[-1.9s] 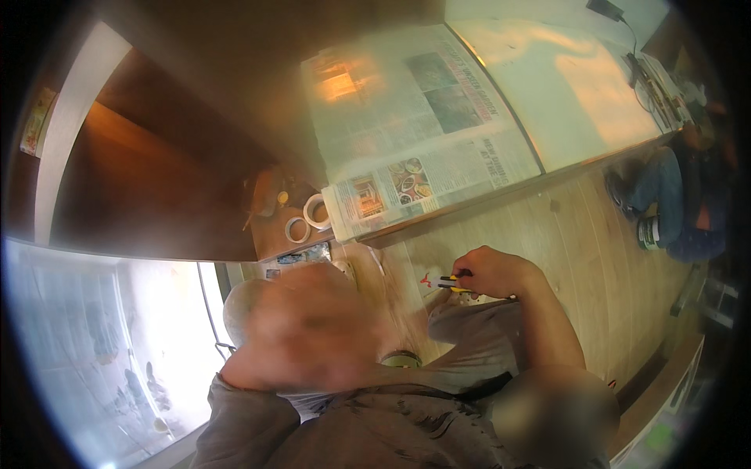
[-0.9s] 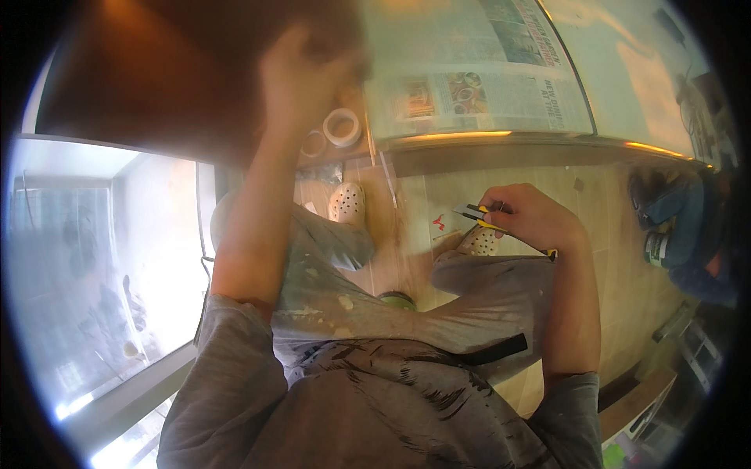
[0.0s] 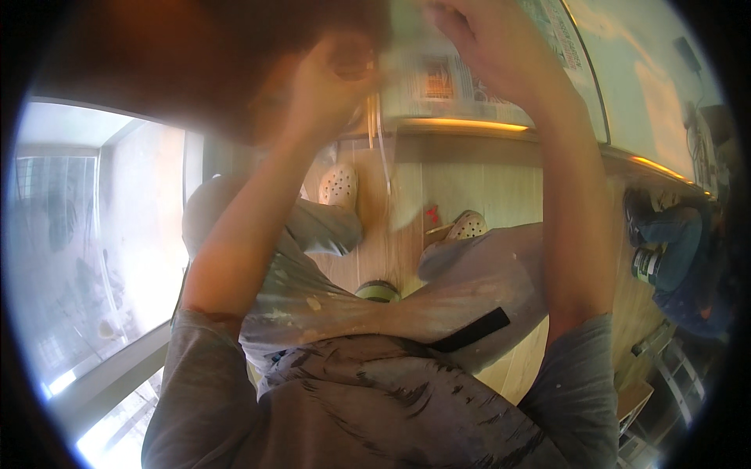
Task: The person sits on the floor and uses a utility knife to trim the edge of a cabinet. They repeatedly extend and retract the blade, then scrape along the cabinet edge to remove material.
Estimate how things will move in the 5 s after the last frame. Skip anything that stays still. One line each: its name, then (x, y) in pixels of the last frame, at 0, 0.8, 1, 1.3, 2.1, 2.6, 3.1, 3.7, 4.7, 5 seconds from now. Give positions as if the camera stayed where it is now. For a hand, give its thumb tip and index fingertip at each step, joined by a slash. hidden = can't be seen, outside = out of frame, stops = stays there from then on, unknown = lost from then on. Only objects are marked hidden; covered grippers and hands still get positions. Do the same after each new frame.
right hand: (440, 12)/(431, 4) (421, 9)/(419, 9) (422, 5)/(422, 3) stops

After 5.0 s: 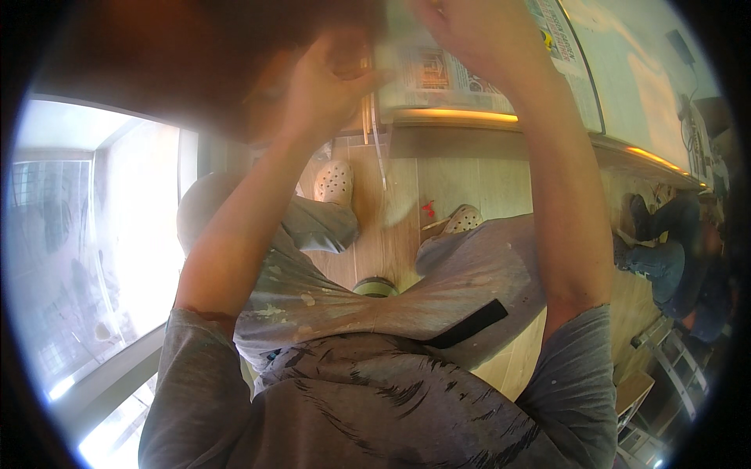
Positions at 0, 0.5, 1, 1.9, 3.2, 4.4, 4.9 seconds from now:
yellow and black utility knife: (547, 41) (537, 38) (553, 49) (526, 75) (506, 55) hidden hidden
left hand: (389, 74)/(365, 38) (391, 74)/(363, 37) (379, 35)/(350, 20) unknown
right hand: outside (418, 6)/(412, 7) outside (449, 64)/(443, 61) (495, 59)/(484, 40) unknown

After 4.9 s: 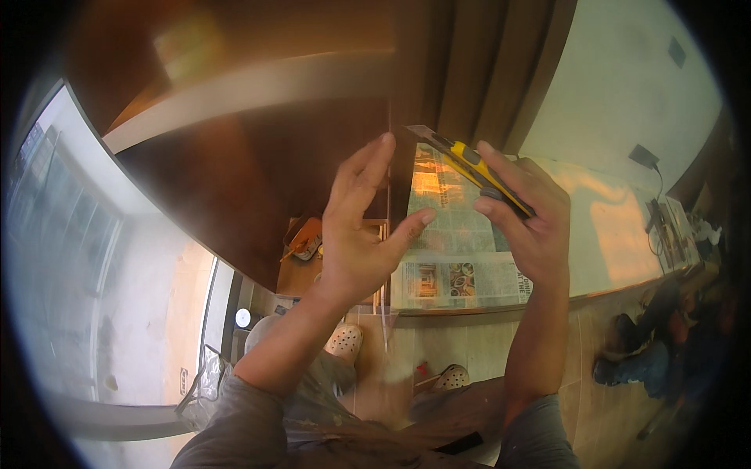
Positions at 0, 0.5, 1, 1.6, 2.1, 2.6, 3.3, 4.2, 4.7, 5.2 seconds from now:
yellow and black utility knife: (474, 168) (468, 170) (472, 167) (471, 168) (472, 168) (471, 169) (473, 167) (479, 165) (501, 162) (520, 149)
left hand: (422, 215)/(389, 136) (435, 234)/(403, 139) (432, 227)/(412, 139) stops
right hand: (474, 204)/(483, 144) (466, 202)/(475, 145) (467, 199)/(476, 143) (469, 200)/(476, 143) (467, 201)/(476, 143) (467, 200)/(476, 145) (468, 199)/(476, 143) (474, 197)/(483, 143) (494, 198)/(508, 140) (512, 187)/(524, 140)

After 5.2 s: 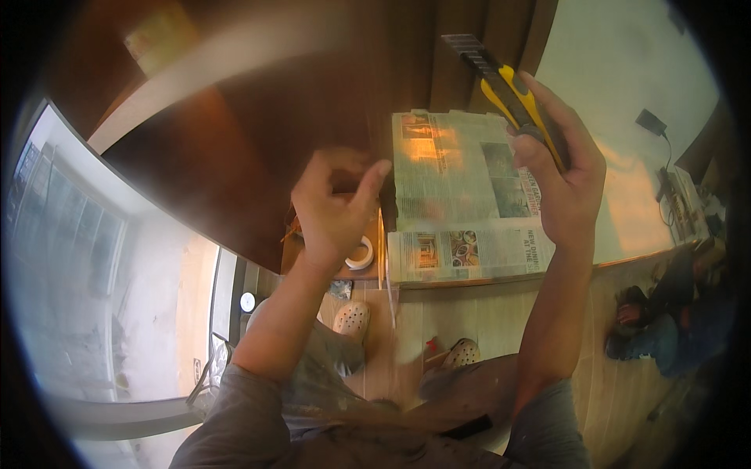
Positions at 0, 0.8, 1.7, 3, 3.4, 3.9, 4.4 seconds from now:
yellow and black utility knife: (513, 98) (468, 162) (466, 163) (467, 165) (466, 160) (459, 157) (459, 153)
left hand: (383, 167)/(359, 159) (379, 158)/(365, 143) stops
right hand: (508, 141)/(517, 89) (476, 190)/(460, 147) (473, 191)/(457, 147) (475, 193)/(457, 147) (473, 191)/(456, 143) (467, 187)/(449, 139) (464, 184)/(450, 137)

